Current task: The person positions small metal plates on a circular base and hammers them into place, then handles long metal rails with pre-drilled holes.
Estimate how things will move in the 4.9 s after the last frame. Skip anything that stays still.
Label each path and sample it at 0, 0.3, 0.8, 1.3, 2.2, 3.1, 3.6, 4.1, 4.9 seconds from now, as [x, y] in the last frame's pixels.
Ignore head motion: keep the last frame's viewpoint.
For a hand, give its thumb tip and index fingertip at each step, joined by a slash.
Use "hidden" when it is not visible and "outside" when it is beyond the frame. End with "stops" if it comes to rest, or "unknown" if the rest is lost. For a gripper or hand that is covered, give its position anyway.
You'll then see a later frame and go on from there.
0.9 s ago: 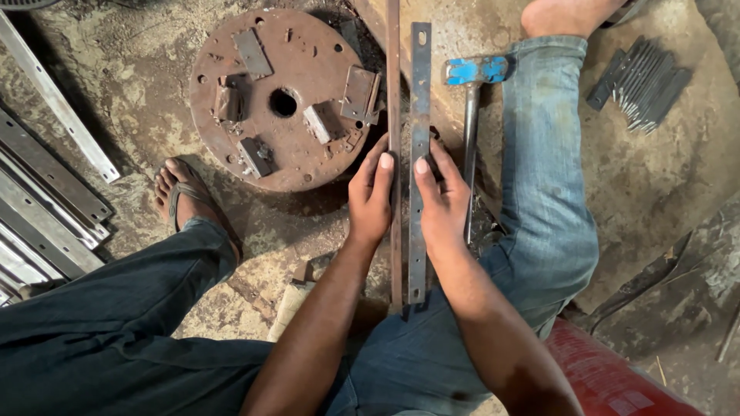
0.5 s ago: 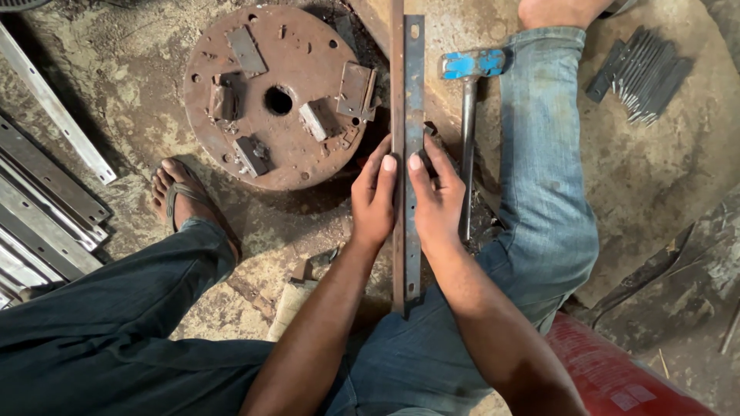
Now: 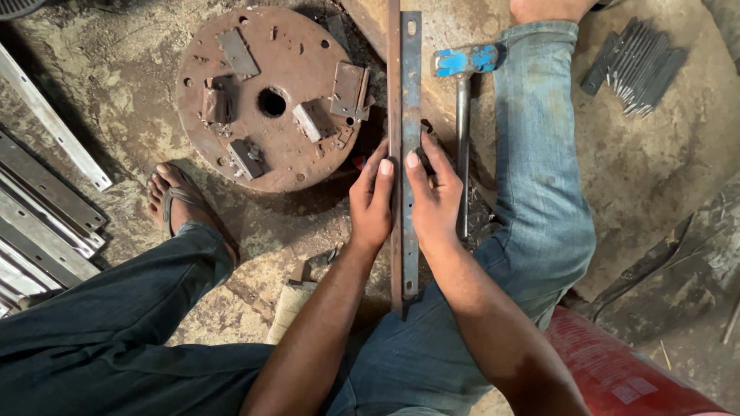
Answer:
flat grey metal rail with holes: [410, 153] [410, 156] [409, 158] [428, 159] [408, 156] stops
right hand: [411, 159]/[417, 133] [412, 162]/[418, 135] [404, 167]/[407, 149] [437, 162]/[426, 141] [407, 166]/[415, 139] stops

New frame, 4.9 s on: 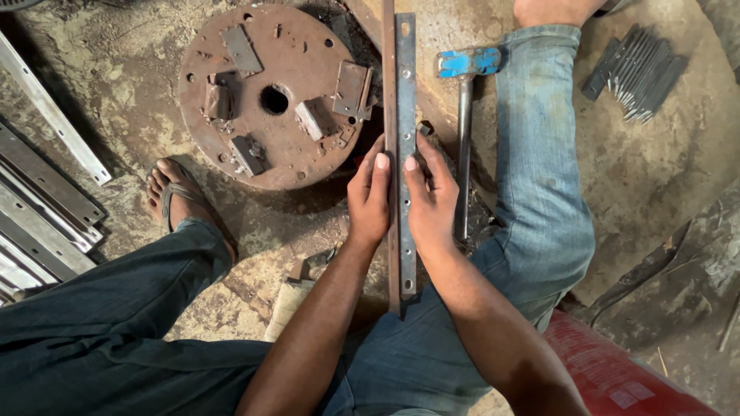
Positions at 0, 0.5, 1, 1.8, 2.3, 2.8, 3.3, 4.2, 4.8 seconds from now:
flat grey metal rail with holes: [407, 153] [406, 155] [422, 139] [361, 136] [332, 154] [337, 157] [330, 164] [326, 162] [316, 156]
long rusty straight bar: [391, 143] [391, 147] [385, 199] [403, 215] stops
blue-headed hammer: [465, 120] [465, 120] [465, 120] [465, 120] [488, 153] [491, 156] [350, 193] [367, 168] [349, 165]
left hand: [382, 160]/[384, 137] [382, 160]/[385, 138] [388, 204]/[375, 186] [310, 179]/[309, 186] [282, 192]/[277, 183] [283, 191]/[275, 189] [272, 199]/[271, 196] [258, 191]/[230, 179] [254, 191]/[244, 185]
right hand: [409, 161]/[416, 136] [410, 161]/[414, 136] [417, 155]/[423, 134] [355, 163]/[365, 139] [483, 157]/[509, 140] [487, 171]/[516, 160] [385, 208]/[398, 208] [389, 193]/[401, 195] [372, 191]/[388, 195]

